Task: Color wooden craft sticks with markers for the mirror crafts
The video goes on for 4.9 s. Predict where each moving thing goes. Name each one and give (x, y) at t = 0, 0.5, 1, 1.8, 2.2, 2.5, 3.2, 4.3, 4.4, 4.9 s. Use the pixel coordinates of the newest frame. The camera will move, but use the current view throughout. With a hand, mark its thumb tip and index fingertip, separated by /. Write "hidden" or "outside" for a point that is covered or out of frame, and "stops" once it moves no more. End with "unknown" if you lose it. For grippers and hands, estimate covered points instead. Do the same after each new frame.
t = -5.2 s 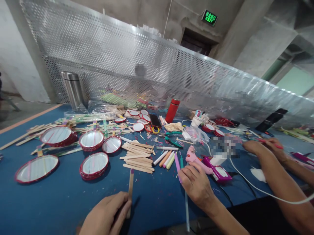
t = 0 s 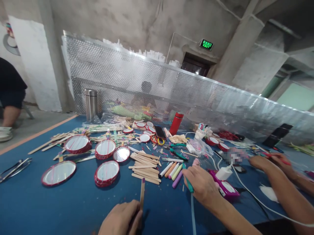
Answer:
teal marker: (188, 179) (201, 184) (196, 186) (178, 201) (169, 209) (166, 211) (156, 219) (156, 217) stops
right hand: (186, 174)/(183, 177) (202, 174)/(201, 188) (200, 179)/(200, 189) unknown

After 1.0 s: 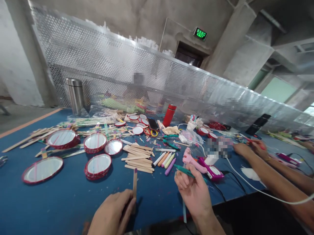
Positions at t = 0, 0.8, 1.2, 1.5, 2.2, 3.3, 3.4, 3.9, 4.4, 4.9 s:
teal marker: (187, 172) (171, 186) (161, 194) (158, 196) (150, 204) (149, 202) (151, 202) stops

